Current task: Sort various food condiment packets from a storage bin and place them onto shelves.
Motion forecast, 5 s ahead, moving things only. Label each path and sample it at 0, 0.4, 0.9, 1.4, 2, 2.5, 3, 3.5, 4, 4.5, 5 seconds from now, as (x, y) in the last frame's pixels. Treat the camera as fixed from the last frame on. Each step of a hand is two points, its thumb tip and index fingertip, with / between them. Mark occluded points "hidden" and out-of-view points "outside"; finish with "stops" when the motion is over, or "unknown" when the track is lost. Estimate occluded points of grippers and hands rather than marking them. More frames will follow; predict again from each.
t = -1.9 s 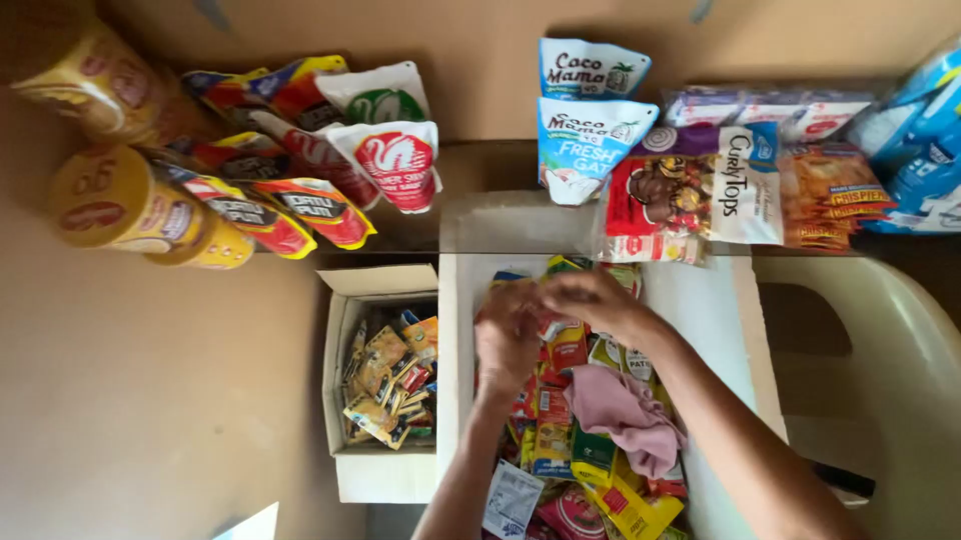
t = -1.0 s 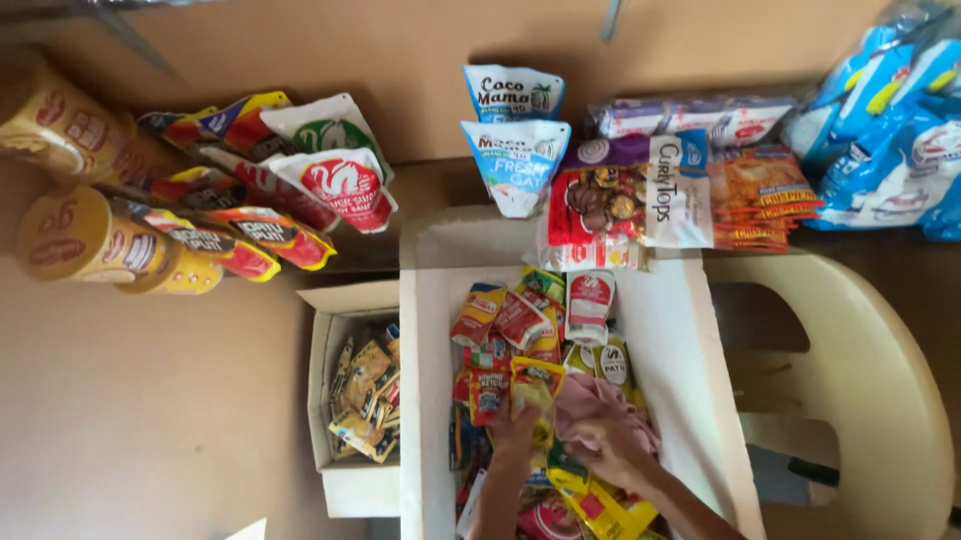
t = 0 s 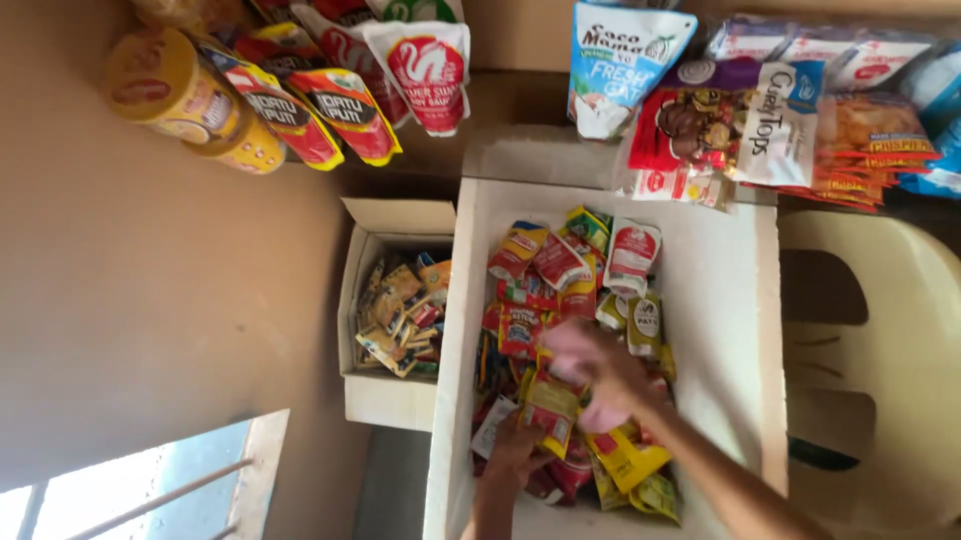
pink cloth: (586, 368) (586, 379) (608, 381) (570, 394) (631, 373) (631, 373) (631, 373) (631, 373) (630, 373) (579, 345) (553, 298)
red Datu Puti pouch: (550, 408) (554, 410) (580, 375) (567, 368) (577, 378) (498, 217) (402, 102) (416, 107) stops
green Datu Puti pouch: (587, 386) (587, 386) (587, 386) (587, 386) (587, 386) (587, 386) (587, 386) (587, 386) (587, 386) (533, 356) (536, 358)
left hand: (543, 428)/(538, 405) (545, 424)/(541, 406) (514, 384)/(530, 386) (532, 421)/(540, 411) (567, 386)/(560, 390) (507, 273)/(471, 209) (438, 169)/(396, 128) (467, 244)/(448, 200) (563, 405)/(554, 398) (504, 373)/(506, 373) (526, 386)/(517, 381)
right hand: (583, 360)/(572, 324) (586, 352)/(566, 325) (603, 369)/(604, 343) (549, 432)/(535, 406) (604, 415)/(585, 340) (509, 222)/(518, 205) (435, 149)/(456, 121) (527, 221)/(526, 196) (606, 378)/(600, 375) (588, 350)/(582, 341) (568, 312)/(553, 304)

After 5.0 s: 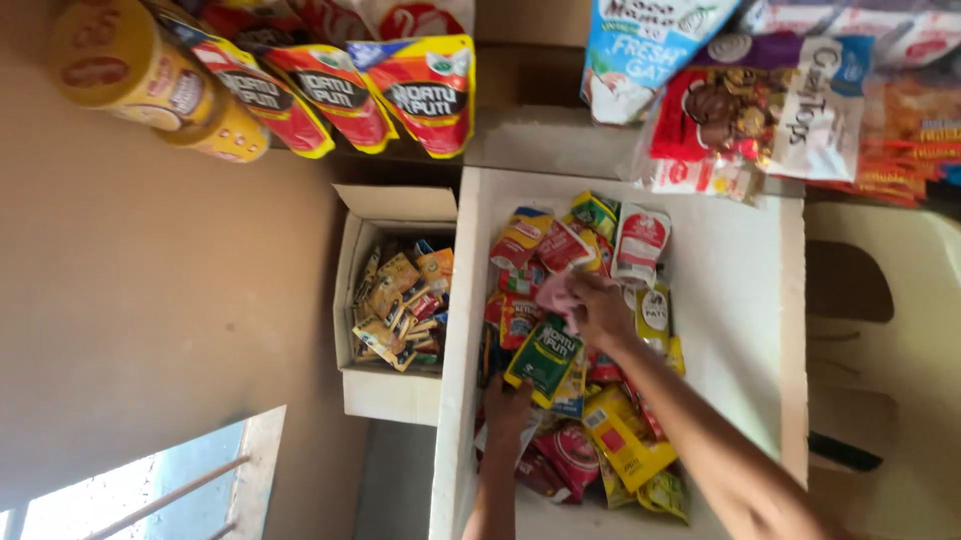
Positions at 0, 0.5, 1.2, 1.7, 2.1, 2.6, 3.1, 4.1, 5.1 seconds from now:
pink cloth: (562, 294) (566, 307) (600, 320) (580, 327) (605, 332) (616, 349) stops
red Datu Puti pouch: (425, 96) (425, 96) (425, 96) (425, 96) (425, 96) (425, 96) (425, 96) (401, 106) (411, 121)
green Datu Puti pouch: (545, 359) (549, 357) (558, 364) (546, 386) (579, 366) (579, 163) (527, 65) (514, 27) (522, 25)
left hand: (529, 378)/(520, 373) (523, 375)/(525, 384) (535, 386)/(530, 378) (533, 386)/(535, 383) (564, 352)/(566, 346) (553, 177)/(531, 123) (536, 137)/(524, 96) (449, 198)/(439, 167) (458, 203)/(453, 181)
right hand: (576, 306)/(560, 297) (573, 323)/(563, 318) (590, 336)/(601, 292) (566, 340)/(561, 347) (600, 374)/(591, 314) (581, 185)/(607, 108) (547, 93)/(551, 87) (511, 130)/(500, 91) (500, 123)/(500, 86)

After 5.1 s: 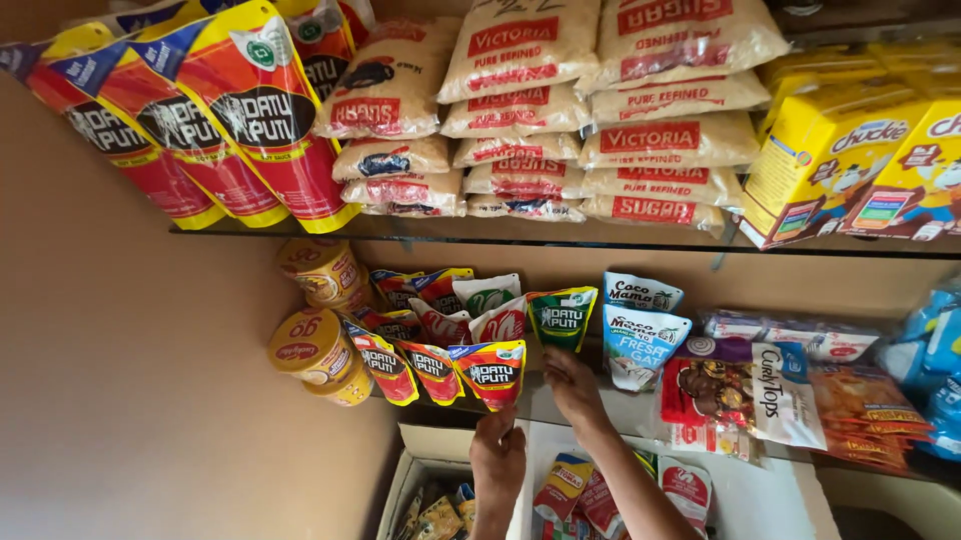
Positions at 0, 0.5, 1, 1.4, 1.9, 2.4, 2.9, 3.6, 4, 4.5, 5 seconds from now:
red Datu Puti pouch: (493, 374) (498, 340) stops
green Datu Puti pouch: (562, 318) (575, 292) stops
white and red Silver Swan pouch: (685, 490) (685, 490) (685, 490) (685, 490) (683, 472) outside outside outside outside outside outside
left hand: (516, 432)/(513, 415) (599, 470)/(597, 451) (627, 491)/(630, 474) outside outside outside outside outside outside outside outside
right hand: (547, 373)/(546, 349) (603, 451)/(589, 438) (661, 475)/(651, 458) (660, 529)/(652, 490) (668, 527)/(661, 515) outside outside outside outside (710, 537)/(699, 519) outside

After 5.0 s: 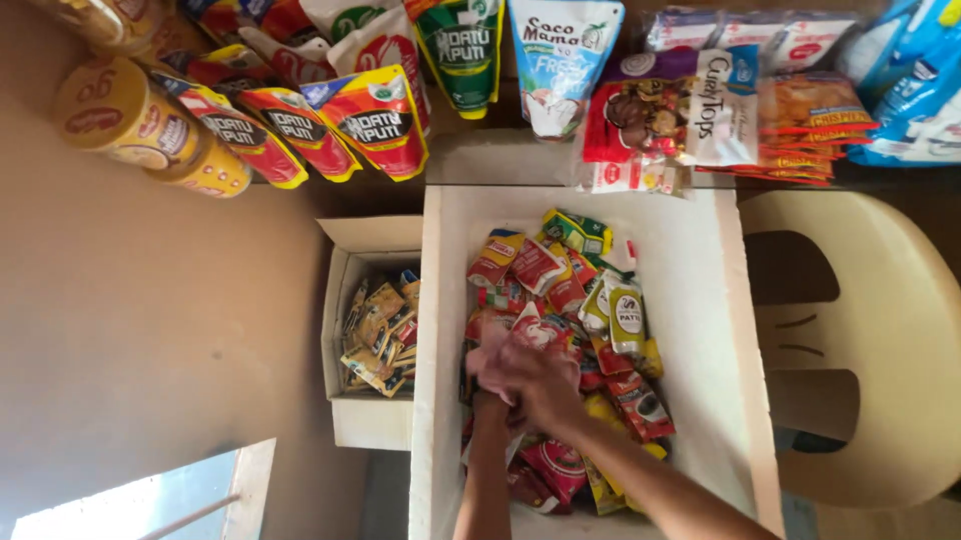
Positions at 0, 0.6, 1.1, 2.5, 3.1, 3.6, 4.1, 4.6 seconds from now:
pink cloth: (503, 360) (511, 369) (511, 382) (570, 384) (570, 384) (570, 384) (575, 383) (499, 372)
white and red Silver Swan pouch: (533, 330) (524, 348) (530, 377) (431, 138) (405, 87) stops
white and red Silver Swan pouch: (538, 266) (538, 266) (538, 266) (538, 266) (538, 266) (538, 266) (515, 285) hidden
left hand: (511, 375)/(523, 384) (524, 396)/(521, 391) (514, 402)/(521, 413) (450, 205)/(390, 141) (492, 217)/(488, 175) (539, 317)/(553, 294) (538, 315)/(526, 289) (508, 400)/(491, 389)
right hand: (514, 393)/(493, 362) (518, 382)/(499, 368) (530, 408)/(505, 379) (476, 113)/(482, 91) (496, 162)/(497, 135) (574, 303)/(572, 280) (594, 418)/(595, 351) (509, 367)/(500, 359)

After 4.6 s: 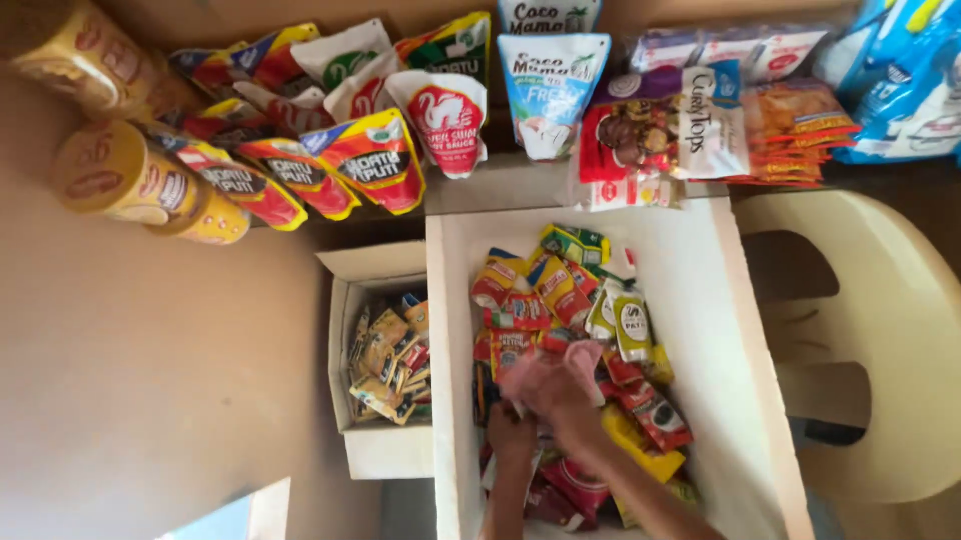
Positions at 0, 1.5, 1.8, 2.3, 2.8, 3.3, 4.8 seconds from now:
pink cloth: (548, 375) (587, 397) (610, 378) (583, 378) (621, 403) stops
white and red Silver Swan pouch: hidden (577, 398) (549, 397) (554, 414) (579, 382) (492, 188) (447, 150)
left hand: (536, 406)/(517, 396) (532, 399)/(528, 390) (513, 399)/(520, 393) (524, 413)/(533, 410) (577, 378)/(579, 365) (488, 266)/(443, 207) (536, 393)/(536, 376)
right hand: (543, 372)/(535, 365) (584, 405)/(563, 374) (596, 370)/(593, 346) (600, 409)/(573, 378) (578, 387)/(574, 357) (486, 207)/(486, 184) (621, 331)/(637, 306)

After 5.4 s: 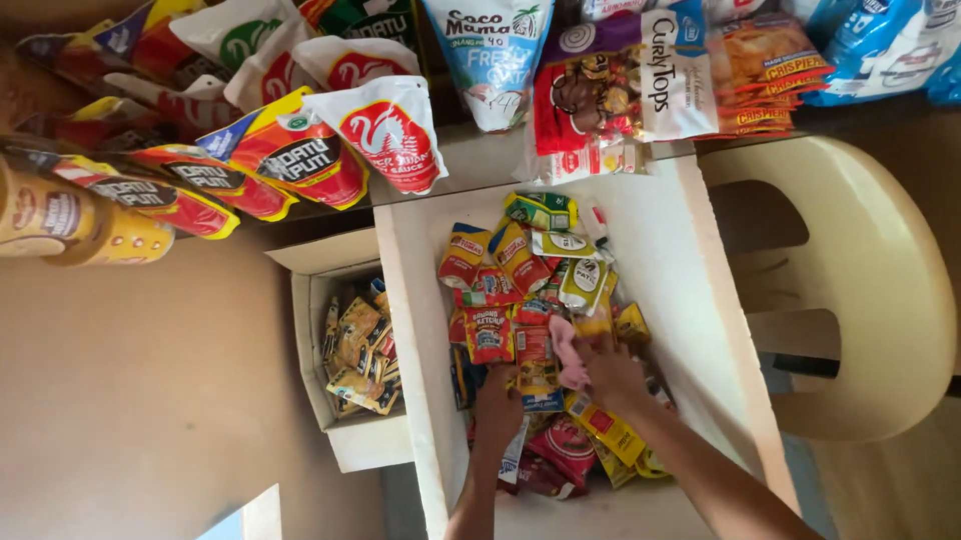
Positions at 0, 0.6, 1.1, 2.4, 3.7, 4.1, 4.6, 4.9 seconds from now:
pink cloth: (569, 353) (561, 240) (561, 240) (559, 306) (594, 414) (594, 414) (611, 408) (497, 352)
large yellow packet: (608, 426) (598, 421) (545, 316) (476, 321) stops
green Datu Puti pouch: (541, 210) (541, 210) (541, 210) (541, 210) (526, 230) (515, 340) (510, 380) (490, 397)
red coffee sachet: hidden hidden (576, 361) (499, 377) (499, 377) hidden hidden hidden
left hand: (514, 389)/(515, 369) (508, 381)/(505, 360) (504, 395)/(502, 375) (494, 409)/(492, 396) (499, 418)/(499, 405) (520, 386)/(487, 360) (488, 390)/(468, 394) (499, 397)/(486, 398)
right hand: (584, 392)/(576, 337) (593, 442)/(616, 356) (584, 323)/(587, 308) (557, 309)/(566, 270) (526, 263)/(525, 243) (558, 306)/(555, 281) (585, 395)/(563, 374) (511, 385)/(483, 366)

